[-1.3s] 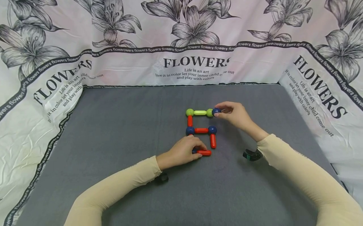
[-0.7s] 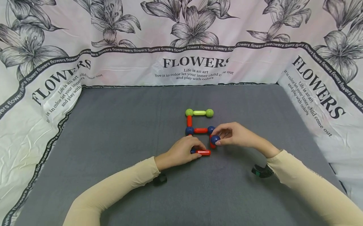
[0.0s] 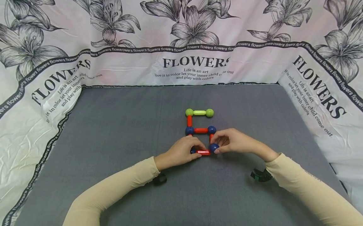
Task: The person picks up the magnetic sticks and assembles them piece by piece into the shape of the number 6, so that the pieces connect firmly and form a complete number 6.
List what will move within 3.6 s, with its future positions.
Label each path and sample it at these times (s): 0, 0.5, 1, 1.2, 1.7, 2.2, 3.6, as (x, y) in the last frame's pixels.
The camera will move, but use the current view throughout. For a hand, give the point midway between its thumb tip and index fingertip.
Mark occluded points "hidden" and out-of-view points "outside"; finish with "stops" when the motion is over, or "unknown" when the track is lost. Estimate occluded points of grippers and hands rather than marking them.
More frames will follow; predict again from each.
left hand: (206, 153) (206, 153) (206, 153) (206, 153) (206, 153) (207, 145) (216, 138)

